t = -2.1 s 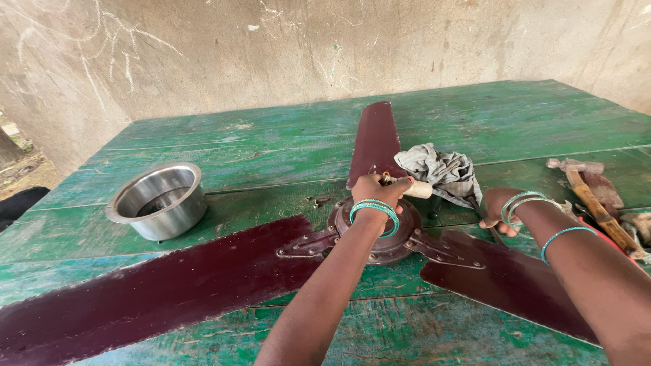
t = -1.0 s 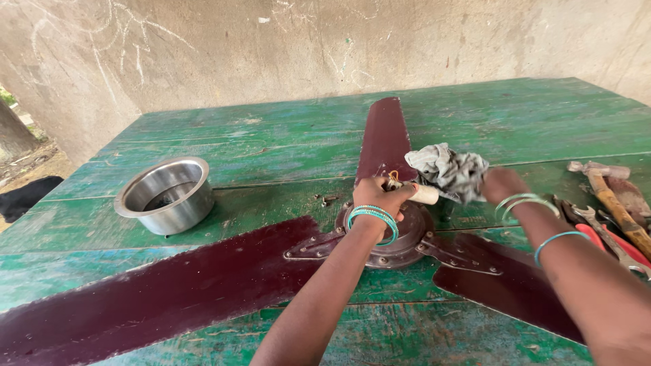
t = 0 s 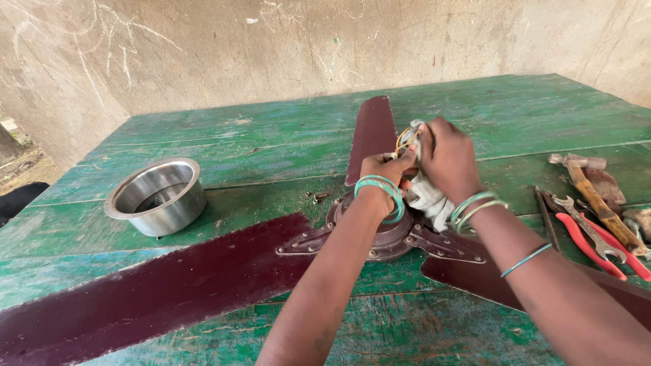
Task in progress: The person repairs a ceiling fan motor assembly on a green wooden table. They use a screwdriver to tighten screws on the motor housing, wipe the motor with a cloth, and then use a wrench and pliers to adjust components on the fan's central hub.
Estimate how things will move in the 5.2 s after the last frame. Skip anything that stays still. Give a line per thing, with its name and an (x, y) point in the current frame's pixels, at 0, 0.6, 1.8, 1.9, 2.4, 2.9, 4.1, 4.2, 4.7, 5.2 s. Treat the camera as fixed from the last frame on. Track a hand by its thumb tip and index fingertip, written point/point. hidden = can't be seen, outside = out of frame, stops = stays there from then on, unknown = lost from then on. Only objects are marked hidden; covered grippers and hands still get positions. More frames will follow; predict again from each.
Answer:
grey striped cloth: (427, 191) (414, 192) (475, 199) (482, 200) stops
cream cylindrical capacitor: hidden hidden (386, 147) (390, 157) (385, 167) (364, 178) (362, 190) (366, 190) (348, 194) (348, 194)
left hand: (415, 151)/(411, 163) (402, 143)/(402, 150) (385, 146)/(384, 131) (393, 153)/(395, 137) (381, 188)/(364, 173) (377, 202)/(367, 183) (378, 197)/(365, 176) (378, 198)/(369, 177) (349, 159)/(352, 162) (352, 154)/(362, 143)
right hand: (425, 130)/(431, 136) (421, 140)/(425, 136) (459, 166)/(456, 133) (426, 179)/(412, 137) (393, 154)/(392, 150) (375, 162)/(373, 168) (373, 168)/(370, 182) (377, 163)/(378, 178) (374, 153)/(368, 150) (356, 181)/(354, 172)

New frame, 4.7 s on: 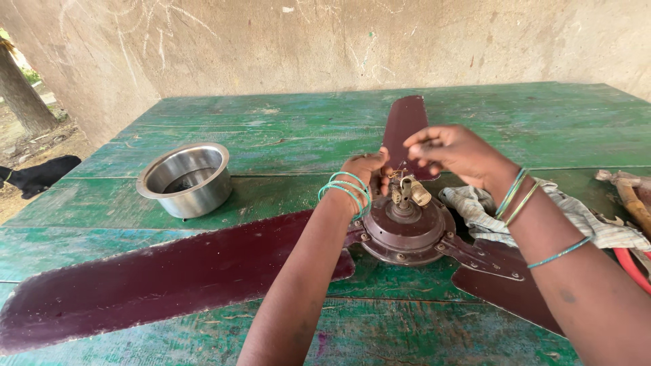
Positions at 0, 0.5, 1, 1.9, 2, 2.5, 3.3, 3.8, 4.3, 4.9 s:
small metal shackle plate: hidden hidden (422, 165) (412, 172) (412, 172) (424, 170) (415, 184) (419, 190) stops
left hand: (385, 154)/(387, 159) (391, 149)/(402, 139) (389, 171)/(386, 180) (394, 204)/(393, 185) (392, 203)/(392, 185) (396, 195)/(393, 182) (405, 200)/(392, 195) (402, 200)/(394, 193) (398, 200)/(393, 193) (390, 203)/(392, 198)
right hand: (415, 150)/(407, 146) (393, 178)/(391, 169) (426, 164)/(428, 154) (415, 170)/(414, 164) (417, 171)/(417, 164) (428, 168)/(431, 159) (423, 178)/(427, 171) (426, 185)/(426, 175) (424, 177)/(430, 176) (421, 176)/(427, 176)

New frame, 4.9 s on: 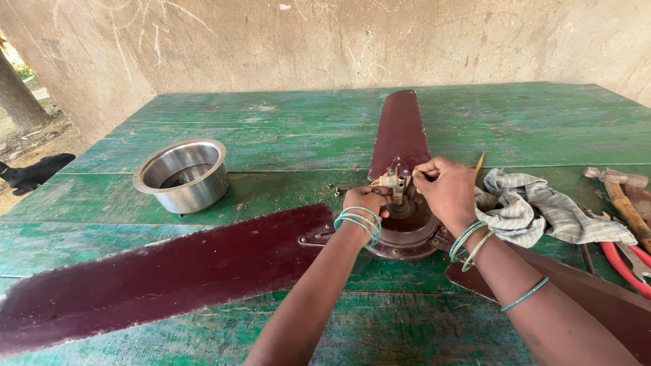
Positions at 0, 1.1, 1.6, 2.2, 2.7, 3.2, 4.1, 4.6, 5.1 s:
cream cylindrical capacitor: (390, 181) (390, 181) (390, 183) (412, 193) stops
small metal shackle plate: (412, 184) (412, 182) (425, 167) (438, 186) (429, 167) (404, 179) stops
left hand: (384, 198)/(386, 194) (370, 198)/(369, 198) (409, 202)/(375, 177) (391, 191)/(378, 173) (402, 193)/(394, 183) (399, 190)/(392, 184) (405, 190)/(393, 188) (407, 193)/(395, 188) (400, 195)/(395, 185)
right hand: (414, 172)/(420, 172) (419, 169)/(419, 167) (432, 153)/(431, 152) (431, 172)/(425, 172) (429, 153)/(425, 147) (402, 169)/(403, 157) (402, 182)/(398, 166) (407, 174)/(403, 161) (407, 177)/(403, 165)

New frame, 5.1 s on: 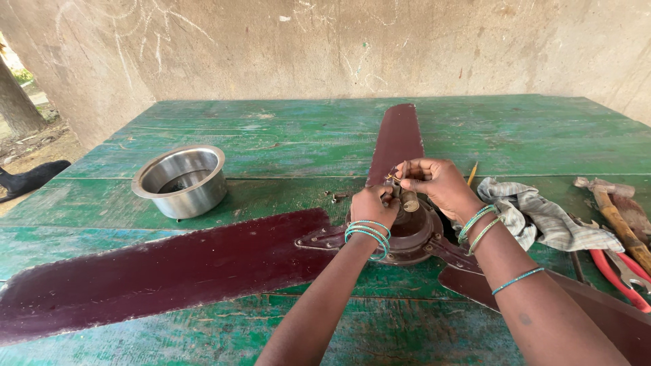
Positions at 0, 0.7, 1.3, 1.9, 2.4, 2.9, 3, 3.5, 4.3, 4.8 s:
small metal shackle plate: (398, 184) (398, 179) (398, 175) (396, 174) (397, 173) (396, 172) (396, 172) (397, 174) (401, 172) (402, 171)
small metal shackle plate: (341, 197) (341, 197) (341, 197) (341, 197) (341, 197) (341, 197) (341, 197) (341, 197) (341, 197) (321, 198)
left hand: (397, 202)/(392, 192) (339, 168)/(335, 165) (324, 190)/(319, 184) (317, 204)/(316, 195) (328, 209)/(317, 194) (336, 192)/(325, 188) (334, 192)/(329, 189) (336, 180)/(333, 179) (315, 199)/(316, 194) (318, 204)/(311, 198)

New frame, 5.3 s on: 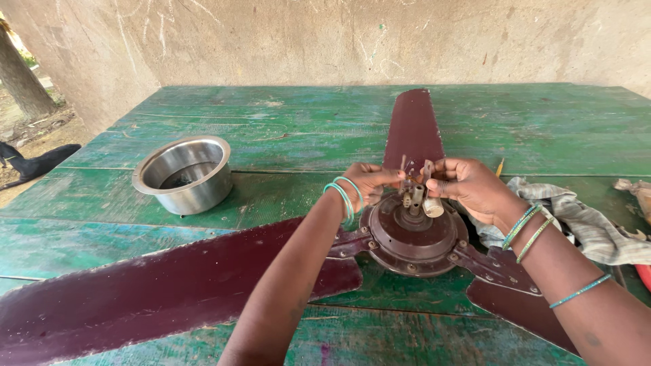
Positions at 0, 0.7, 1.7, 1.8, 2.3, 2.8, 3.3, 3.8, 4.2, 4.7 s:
small metal shackle plate: (403, 171) (423, 177) (404, 167) (405, 167) (407, 174) (413, 181) (419, 189) (419, 185) (419, 183) (420, 180)
left hand: (401, 172)/(397, 178) (425, 192)/(413, 181) (399, 171)/(406, 168) (399, 172)/(406, 170) (397, 177)/(399, 173) (389, 178)/(393, 182) (428, 182)/(413, 187) (429, 184)/(414, 180) (428, 180)/(415, 177) (422, 172)/(416, 179)
right hand: (431, 184)/(425, 173) (436, 184)/(430, 175) (437, 184)/(430, 175) (436, 184)/(430, 175) (435, 185)/(428, 175) (435, 185)/(428, 175) (432, 188)/(425, 176) (429, 193)/(422, 174) (423, 197)/(419, 178) (416, 198)/(411, 174)

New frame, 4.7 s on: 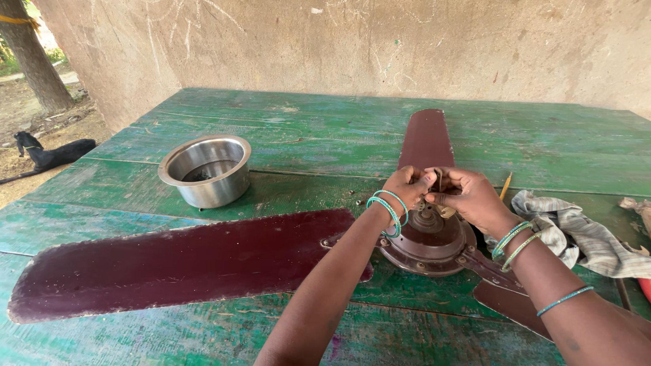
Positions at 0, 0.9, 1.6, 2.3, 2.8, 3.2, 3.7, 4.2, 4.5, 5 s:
left hand: (434, 174)/(427, 182) (416, 194)/(421, 196) (424, 192)/(416, 189) (424, 198)/(419, 192) (420, 195)/(416, 192) (420, 194)/(418, 192) (416, 191)/(413, 191) (417, 191)/(414, 190) (423, 193)/(421, 191) (423, 198)/(423, 191)
right hand: (428, 198)/(424, 176) (434, 197)/(429, 179) (435, 196)/(429, 181) (434, 196)/(428, 181) (435, 195)/(428, 180) (439, 194)/(431, 184) (433, 191)/(428, 185) (435, 188)/(429, 181) (437, 190)/(431, 183) (442, 188)/(432, 180)

